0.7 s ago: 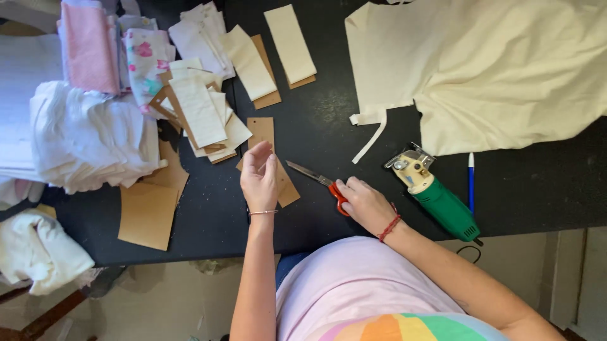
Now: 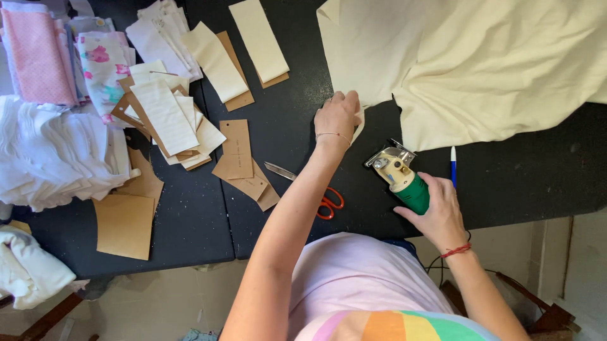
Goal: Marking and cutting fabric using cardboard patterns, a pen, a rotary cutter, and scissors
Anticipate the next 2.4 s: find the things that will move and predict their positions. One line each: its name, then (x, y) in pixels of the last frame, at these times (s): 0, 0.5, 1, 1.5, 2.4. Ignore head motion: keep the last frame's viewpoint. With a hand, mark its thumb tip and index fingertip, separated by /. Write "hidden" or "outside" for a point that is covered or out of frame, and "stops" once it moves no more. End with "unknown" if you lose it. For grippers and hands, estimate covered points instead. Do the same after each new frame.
red-handled scissors: (309, 188) (309, 188) (309, 188) (333, 198) (383, 111)
thin cream fabric strip: (358, 128) (344, 148) (346, 141) (341, 139) (348, 143)
left hand: (360, 125)/(352, 110) (336, 184)/(329, 177) (339, 161)/(332, 154) (330, 162)/(323, 159) (339, 171)/(336, 171)
right hand: (399, 209)/(420, 174) (397, 203)/(416, 175) (357, 218)/(356, 208) (346, 219)/(335, 197) (404, 126)/(393, 124)

